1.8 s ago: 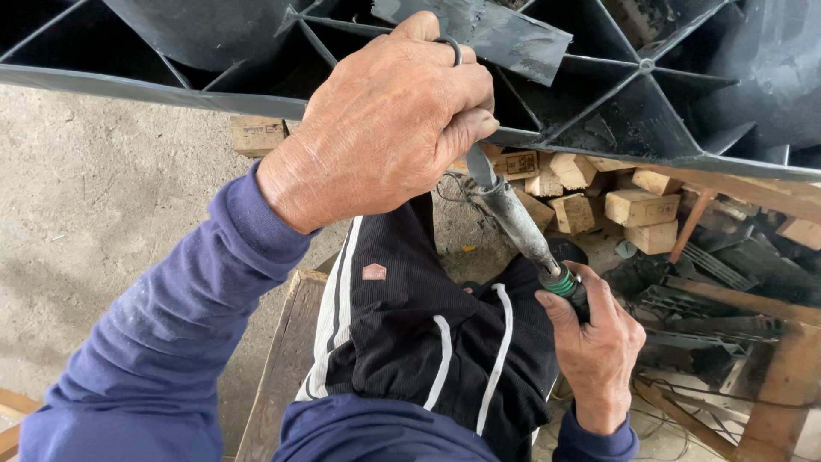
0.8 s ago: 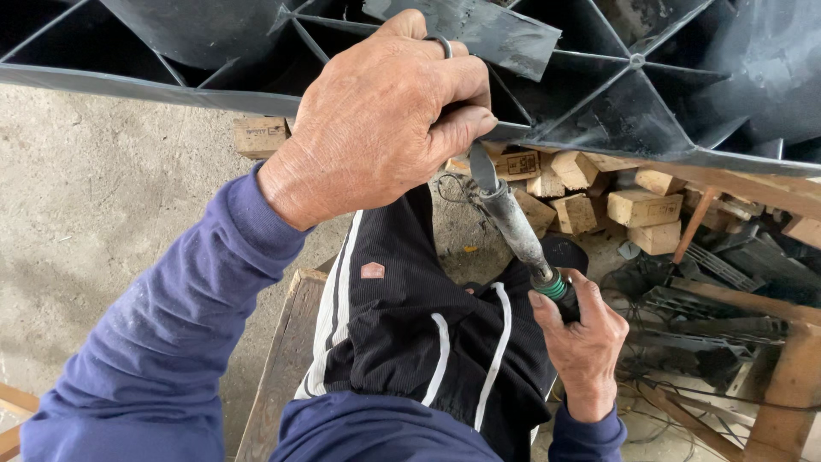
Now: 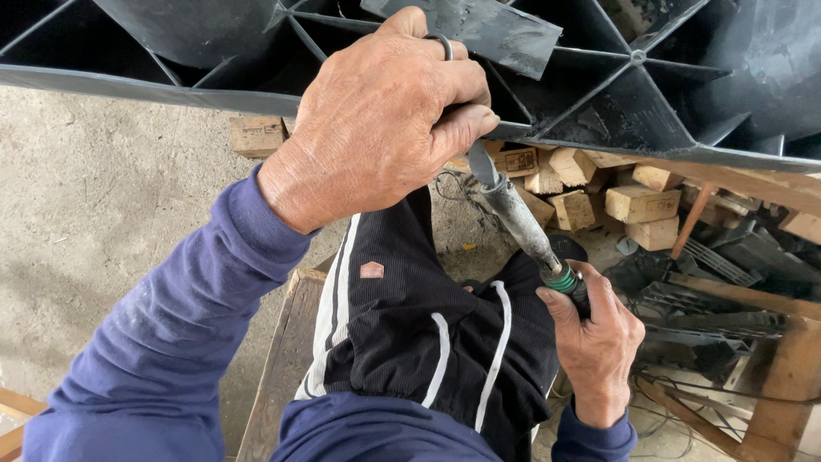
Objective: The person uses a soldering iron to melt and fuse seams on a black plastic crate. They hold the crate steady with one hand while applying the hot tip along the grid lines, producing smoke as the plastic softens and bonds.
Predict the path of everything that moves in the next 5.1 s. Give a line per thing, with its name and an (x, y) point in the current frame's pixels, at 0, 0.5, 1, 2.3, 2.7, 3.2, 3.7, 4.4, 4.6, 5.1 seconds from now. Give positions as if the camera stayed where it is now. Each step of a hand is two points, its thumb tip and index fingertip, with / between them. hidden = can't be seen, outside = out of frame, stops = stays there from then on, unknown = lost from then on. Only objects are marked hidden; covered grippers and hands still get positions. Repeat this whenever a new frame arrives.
soldering iron with green and black handle: (532, 239) (533, 238) (506, 253) (467, 231) (471, 224) (475, 224) (469, 227) (474, 228) stops
left hand: (493, 122)/(474, 104) (492, 122)/(472, 107) (411, 125)/(415, 98) (481, 284)/(499, 252) (487, 274)/(504, 242) (494, 275)/(503, 240) (486, 279)/(497, 252) (489, 283)/(502, 254) stops
right hand: (539, 286)/(575, 260) (539, 285)/(577, 258) (511, 315)/(548, 280) (488, 293)/(486, 265) (486, 275)/(494, 244) (498, 278)/(496, 249) (487, 282)/(491, 252) (491, 284)/(492, 257) stops

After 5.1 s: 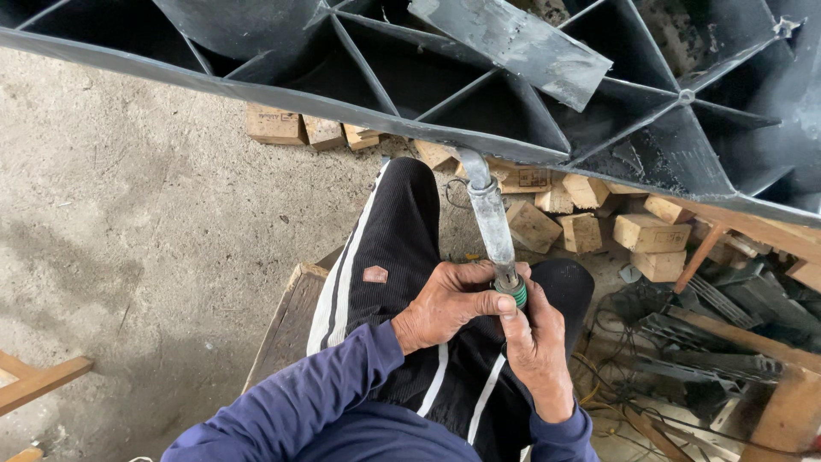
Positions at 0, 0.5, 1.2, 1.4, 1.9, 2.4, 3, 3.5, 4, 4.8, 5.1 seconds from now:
soldering iron with green and black handle: (498, 244) (499, 243) (488, 237) (488, 239) (498, 239) (509, 247) (509, 246) (488, 240) (508, 247) (482, 234) (486, 235)
left hand: (506, 302)/(521, 276) (506, 302)/(518, 271) (495, 297)/(513, 266) (495, 299)/(513, 269) (504, 301)/(520, 272) (514, 306)/(530, 276) (514, 305)/(529, 275) (502, 300)/(516, 271) (514, 308)/(528, 278) (493, 294)/(509, 264) (494, 294)/(510, 263)
right hand: (506, 301)/(508, 277) (504, 300)/(507, 273) (491, 297)/(504, 264) (490, 295)/(504, 262) (500, 299)/(513, 268) (510, 303)/(522, 274) (510, 303)/(515, 279) (500, 301)/(507, 273) (509, 305)/(518, 278) (490, 294)/(501, 261) (491, 293)/(503, 259)

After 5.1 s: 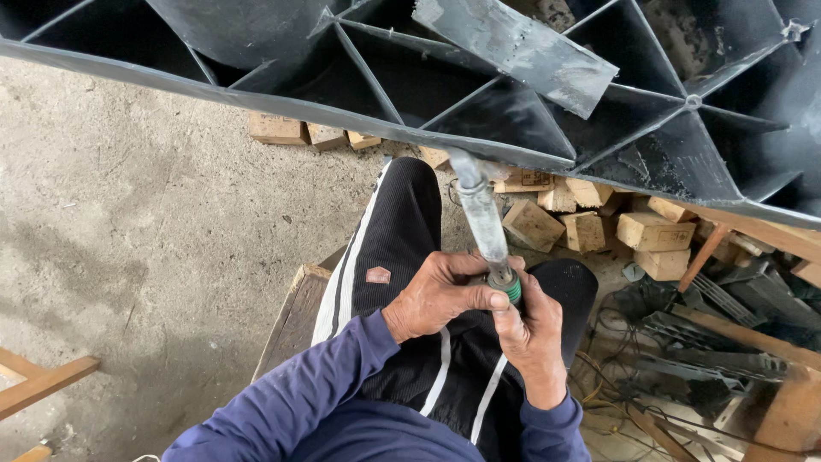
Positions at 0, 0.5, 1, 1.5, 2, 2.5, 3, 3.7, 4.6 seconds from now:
soldering iron with green and black handle: (490, 239) (509, 246) (522, 249) (531, 253) (534, 254) (532, 255) (534, 256) (541, 256) (550, 259)
left hand: (498, 298)/(514, 266) (514, 307)/(530, 276) (524, 313)/(540, 280) (534, 315)/(550, 285) (534, 315)/(552, 284) (535, 315)/(549, 284) (534, 315)/(550, 285) (540, 316)/(552, 286) (558, 321)/(570, 288)
right hand: (496, 297)/(507, 262) (511, 301)/(520, 274) (519, 306)/(530, 280) (529, 308)/(536, 285) (530, 311)/(538, 283) (528, 310)/(533, 282) (529, 313)/(530, 283) (534, 311)/(540, 282) (550, 319)/(549, 291)

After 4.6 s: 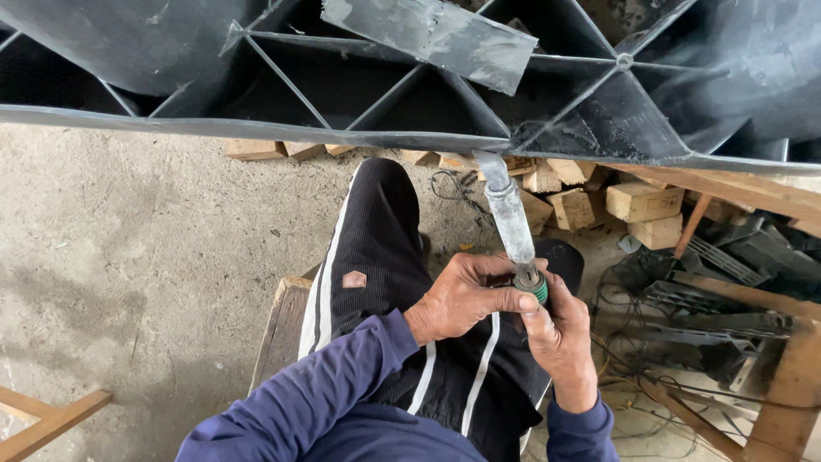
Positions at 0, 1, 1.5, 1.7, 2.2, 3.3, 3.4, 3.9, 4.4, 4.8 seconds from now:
soldering iron with green and black handle: (517, 239) (503, 238) (491, 235) (486, 232) (469, 229) (491, 238) (495, 239) (512, 250) (513, 249) (518, 247)
left hand: (528, 300)/(540, 266) (515, 299)/(530, 268) (503, 295)/(519, 262) (498, 292)/(514, 260) (480, 286)/(496, 256) (495, 300)/(511, 266) (500, 301)/(515, 269) (515, 313)/(529, 283) (518, 313)/(536, 281) (527, 311)/(545, 278)
right hand: (524, 299)/(525, 272) (513, 299)/(519, 270) (503, 295)/(506, 266) (496, 291)/(504, 260) (481, 286)/(488, 257) (494, 293)/(500, 276) (499, 296)/(504, 277) (514, 309)/(518, 282) (516, 307)/(524, 279) (525, 306)/(536, 274)

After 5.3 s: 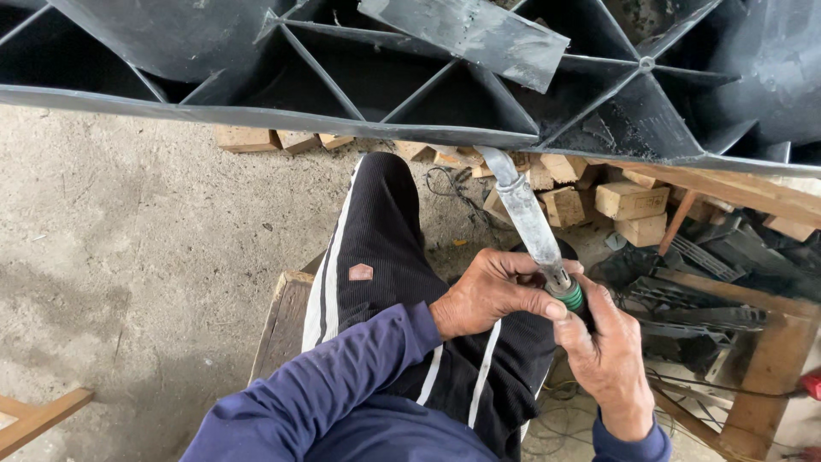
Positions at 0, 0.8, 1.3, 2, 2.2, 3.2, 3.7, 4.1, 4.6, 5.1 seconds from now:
soldering iron with green and black handle: (540, 241) (549, 248) (554, 260) (525, 238) (518, 235) (487, 227) (474, 224) (464, 237) (459, 233) (514, 273)
left hand: (553, 308)/(574, 270) (563, 324)/(587, 290) (553, 328)/(573, 294) (531, 302)/(545, 268) (527, 297)/(540, 260) (501, 286)/(513, 249) (487, 284)/(500, 247) (479, 296)/(492, 259) (475, 292)/(485, 261) (454, 269)/(452, 231)
right hand: (560, 309)/(569, 273) (569, 325)/(587, 288) (552, 323)/(565, 290) (527, 298)/(535, 261) (527, 294)/(532, 257) (500, 286)/(506, 256) (487, 284)/(493, 253) (484, 297)/(488, 264) (475, 293)/(480, 260) (505, 336)/(495, 297)

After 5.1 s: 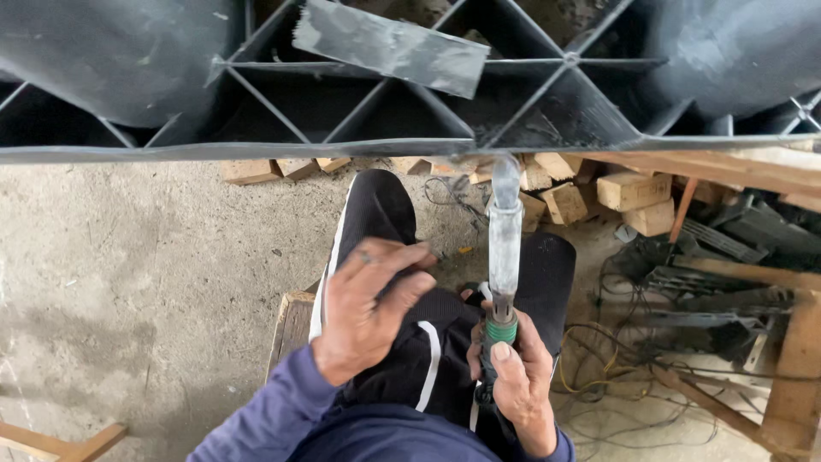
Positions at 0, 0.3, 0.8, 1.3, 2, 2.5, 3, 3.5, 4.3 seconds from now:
soldering iron with green and black handle: (503, 280) (504, 262) (462, 271) (430, 274) (388, 274) (391, 272) (388, 272) (375, 304) (486, 294)
flat grey plastic strip: (390, 47) (390, 47) (390, 47) (390, 47) (390, 47) (390, 47) (390, 47) (390, 47) (428, 66)
left hand: (430, 283)/(424, 248) (427, 110)/(424, 74) (438, 65)/(447, 17) (416, 51)/(447, 12) (412, 57)/(438, 3) (421, 59)/(442, 4) (414, 63)/(434, 11) (388, 24)/outside (430, 76)/(446, 33)
right hand: (500, 344)/(489, 305) (486, 344)/(516, 294) (429, 346)/(488, 295) (371, 362)/(410, 298) (293, 354)/(343, 285) (289, 348)/(323, 307) (296, 348)/(347, 277) (295, 387)/(322, 337) (461, 374)/(503, 331)

